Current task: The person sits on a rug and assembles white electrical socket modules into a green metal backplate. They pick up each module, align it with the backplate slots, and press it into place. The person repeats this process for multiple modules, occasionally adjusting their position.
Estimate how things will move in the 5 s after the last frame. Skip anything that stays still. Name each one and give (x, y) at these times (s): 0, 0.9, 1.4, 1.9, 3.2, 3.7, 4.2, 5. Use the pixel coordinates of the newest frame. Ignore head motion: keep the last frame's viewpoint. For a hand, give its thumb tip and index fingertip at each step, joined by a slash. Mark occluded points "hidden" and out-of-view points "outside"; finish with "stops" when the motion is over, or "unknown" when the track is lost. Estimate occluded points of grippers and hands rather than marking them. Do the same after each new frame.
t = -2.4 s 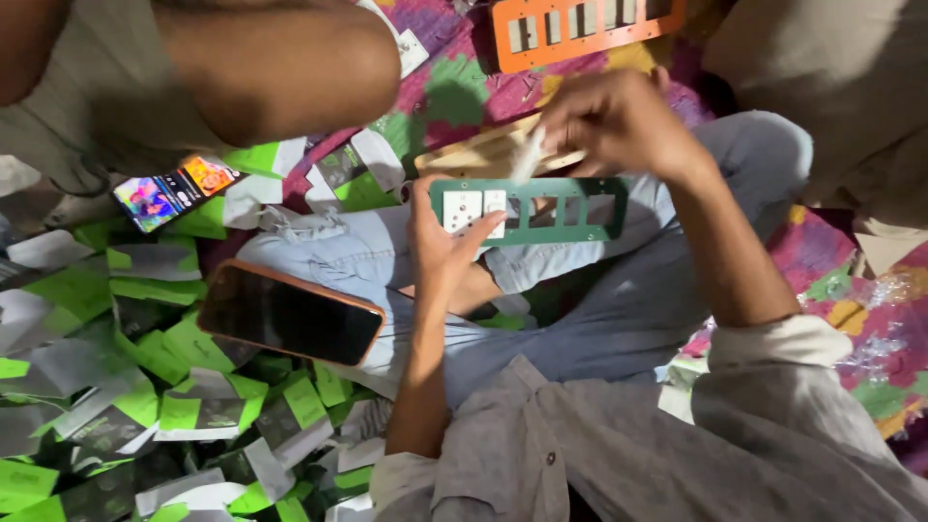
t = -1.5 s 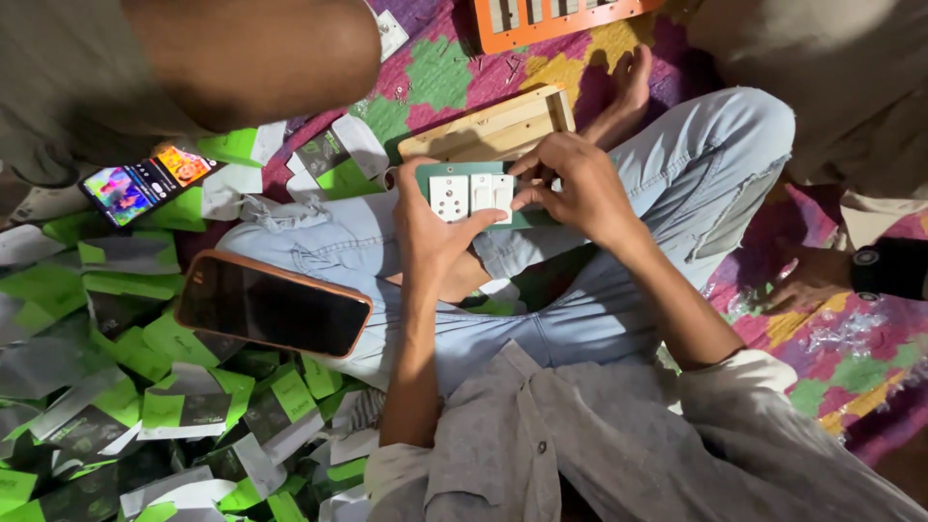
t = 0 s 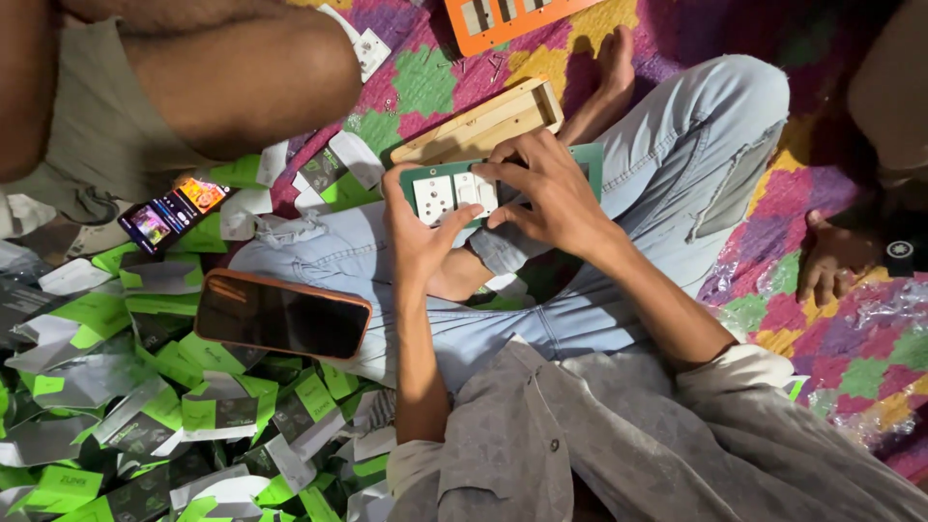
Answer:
green backplate: (497, 188) (497, 189) (497, 188) (502, 188) (498, 189) (498, 190) (501, 190) (521, 188)
left hand: (478, 206)/(423, 170) (483, 212)/(424, 170) (484, 205)/(420, 172) (485, 202)/(418, 170) (486, 202)/(420, 171) (487, 201)/(421, 171) (490, 207)/(420, 173) (515, 230)/(491, 166)
right hand: (490, 229)/(479, 171) (489, 222)/(482, 170) (491, 227)/(481, 173) (483, 75)/(453, 61) (511, 166)/(509, 155) (496, 175)/(491, 169) (490, 188)/(493, 160) (531, 161)/(535, 153)

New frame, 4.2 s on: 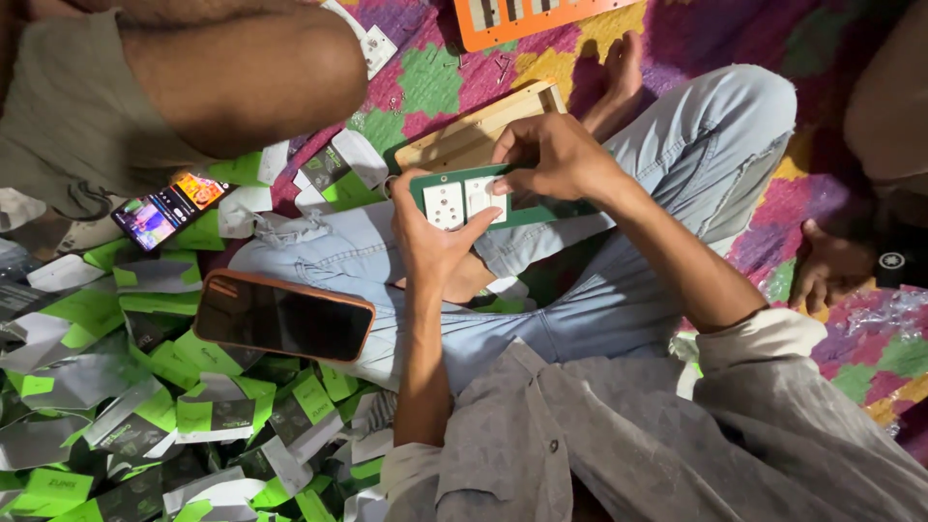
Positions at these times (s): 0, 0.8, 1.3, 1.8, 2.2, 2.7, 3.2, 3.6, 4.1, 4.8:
green backplate: (508, 194) (527, 192) (557, 214) (391, 157) (319, 145) (345, 131) (385, 128) (426, 128) stops
white switch module: (497, 199) (510, 193) (535, 213) (436, 194) (361, 181) (383, 170) (415, 167) (450, 168) stops
left hand: (496, 210)/(427, 174) (521, 234)/(500, 171) (552, 254)/(526, 194) (411, 234)/(392, 163) (322, 217)/(363, 153) (341, 200)/(387, 148) (374, 186)/(422, 145) (408, 180)/(463, 157) (416, 181)/(471, 167) (414, 184)/(453, 166)
right hand: (496, 192)/(500, 163) (538, 165)/(542, 157) (563, 176)/(558, 166) unknown

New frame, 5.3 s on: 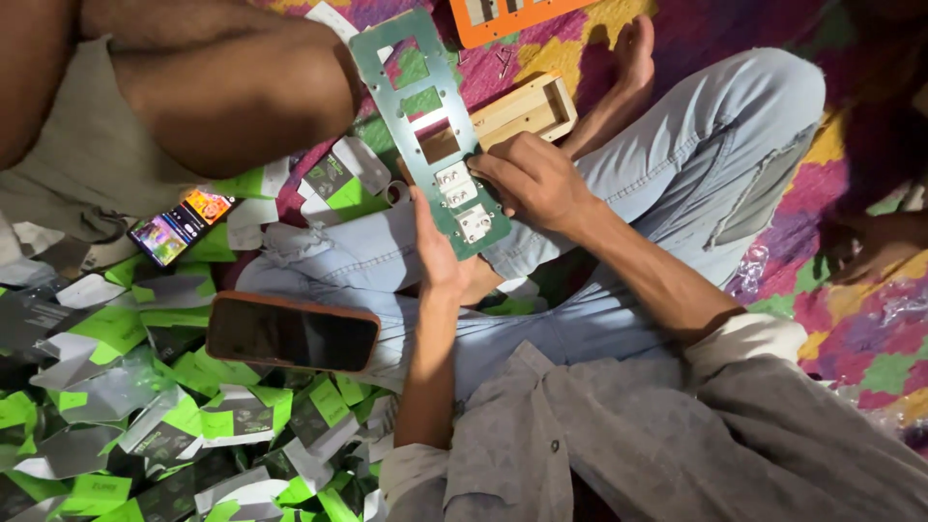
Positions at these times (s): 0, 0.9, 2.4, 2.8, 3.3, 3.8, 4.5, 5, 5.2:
green backplate: (429, 133) (433, 134) (414, 134) (412, 134) (414, 135) (414, 134) (419, 123) (401, 148) (395, 156)
white switch module: (452, 175) (456, 179) (439, 181) (439, 182) (440, 182) (441, 180) (442, 166) (437, 188) (430, 189)
left hand: (411, 191)/(453, 167) (411, 193)/(451, 166) (395, 195)/(445, 166) (394, 196)/(441, 165) (395, 197)/(442, 166) (396, 198)/(450, 169) (459, 193)/(411, 166) (449, 189)/(434, 175) (436, 187)/(427, 175)
right hand: (486, 196)/(479, 157) (474, 178)/(485, 164) (477, 203)/(474, 168) (477, 215)/(481, 172) (476, 214)/(480, 176) (476, 214)/(470, 166) (499, 177)/(474, 151) (482, 104)/(474, 92) (456, 73)/(450, 54)

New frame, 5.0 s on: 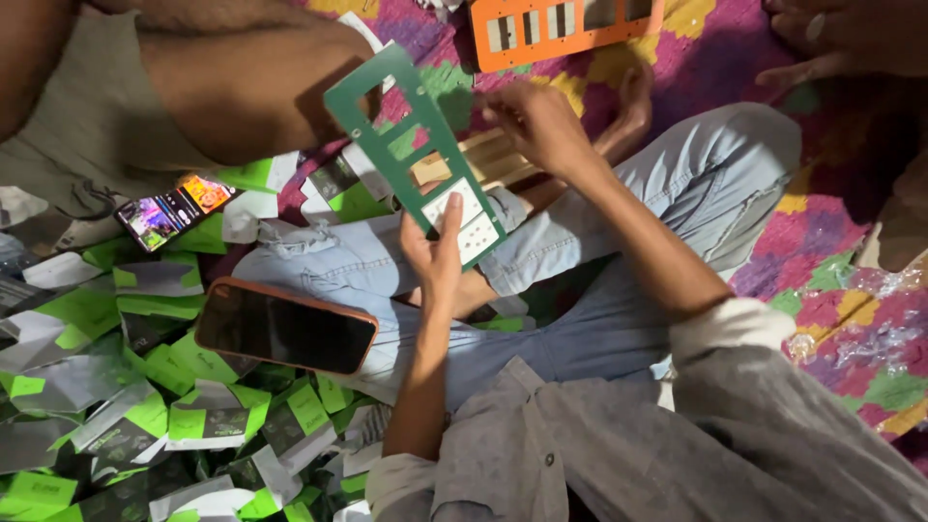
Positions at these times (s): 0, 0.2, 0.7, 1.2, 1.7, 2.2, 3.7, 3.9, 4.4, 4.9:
green backplate: (415, 155) (407, 162) (418, 157) (416, 162) (436, 154) (441, 154) (491, 140) (517, 170) (593, 274) (547, 232)
white switch module: (445, 197) (438, 198) (446, 196) (441, 194) (459, 196) (462, 197) (504, 168) (525, 192) (616, 282) (567, 234)
left hand: (457, 199)/(443, 185) (444, 197)/(436, 184) (451, 194)/(441, 180) (444, 195)/(434, 179) (470, 196)/(456, 185) (475, 198)/(460, 184) (551, 259)/(512, 165) (558, 282)/(544, 188) (588, 318)/(606, 268) (552, 255)/(540, 207)
right hand: (492, 124)/(486, 112) (469, 94)/(465, 76) (461, 99)/(463, 96) (473, 133)/(476, 122) (506, 181)/(500, 183) (483, 196)/(488, 189) (527, 170)/(525, 163) (557, 185)/(553, 182) (626, 237)/(614, 238) (556, 129)/(548, 138)

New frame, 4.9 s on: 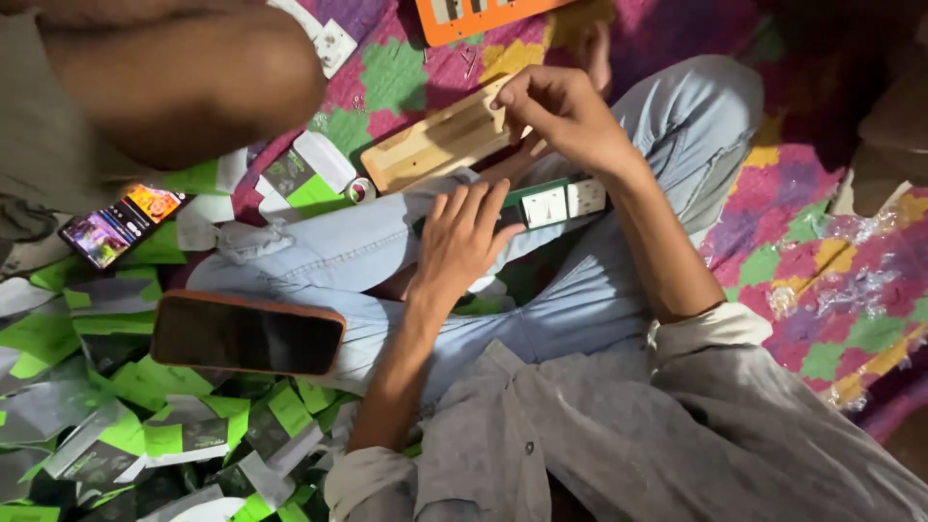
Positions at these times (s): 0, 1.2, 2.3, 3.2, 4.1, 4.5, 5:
green backplate: (513, 210) (319, 187) (329, 181) (374, 171) (404, 172) stops
white switch module: (534, 210) (320, 182) (322, 169) (370, 154) (404, 156) stops
left hand: (521, 233)/(503, 184) (291, 241)/(335, 159) (292, 230)/(339, 150) (331, 204)/(388, 152) (358, 197)/(422, 156) stops
right hand: (509, 101)/(503, 112) (376, 105)/(362, 93) (368, 107)/(363, 96) (437, 119)/(440, 112) (436, 154)/(431, 141) (438, 154)/(438, 143) (434, 165)/(443, 149)

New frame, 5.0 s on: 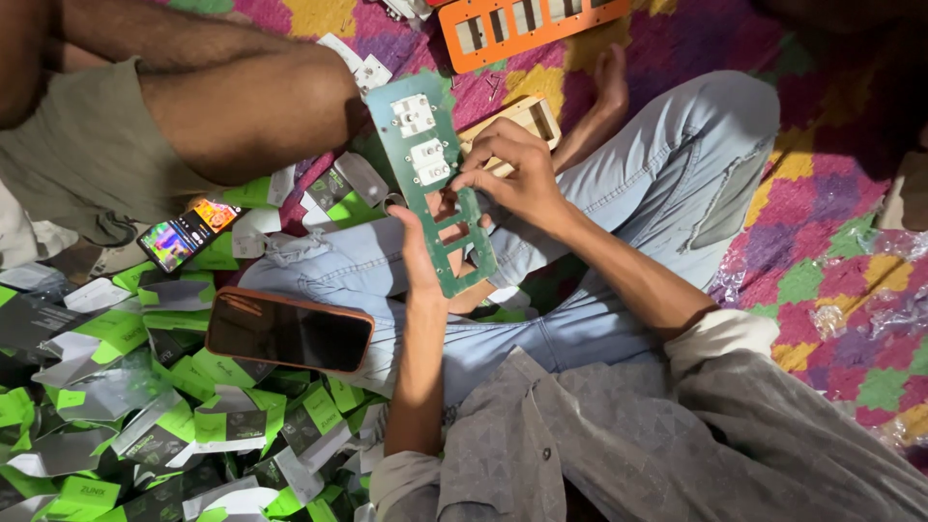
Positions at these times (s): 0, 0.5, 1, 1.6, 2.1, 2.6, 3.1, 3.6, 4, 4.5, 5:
green backplate: (432, 184) (418, 185) (416, 186) (416, 185) (416, 187) (415, 186) (463, 161) (483, 192) (510, 209) stops
white switch module: (432, 170) (416, 172) (415, 173) (416, 173) (415, 173) (414, 173) (463, 157) (479, 195) (495, 214) stops
left hand: (388, 209)/(447, 170) (370, 214)/(432, 177) (370, 215)/(429, 183) (368, 214)/(429, 177) (368, 213)/(421, 205) (370, 215)/(425, 195) (493, 235)/(433, 165) (459, 201)/(412, 166) (477, 215)/(454, 194) stops
right hand: (457, 178)/(465, 163) (456, 199)/(449, 164) (454, 199)/(451, 178) (454, 196)/(450, 171) (454, 198)/(449, 167) (454, 197)/(448, 167) (493, 153)/(476, 106) (481, 174)/(465, 148) (484, 159)/(476, 154) (623, 267)/(638, 231) (599, 303)/(630, 246)

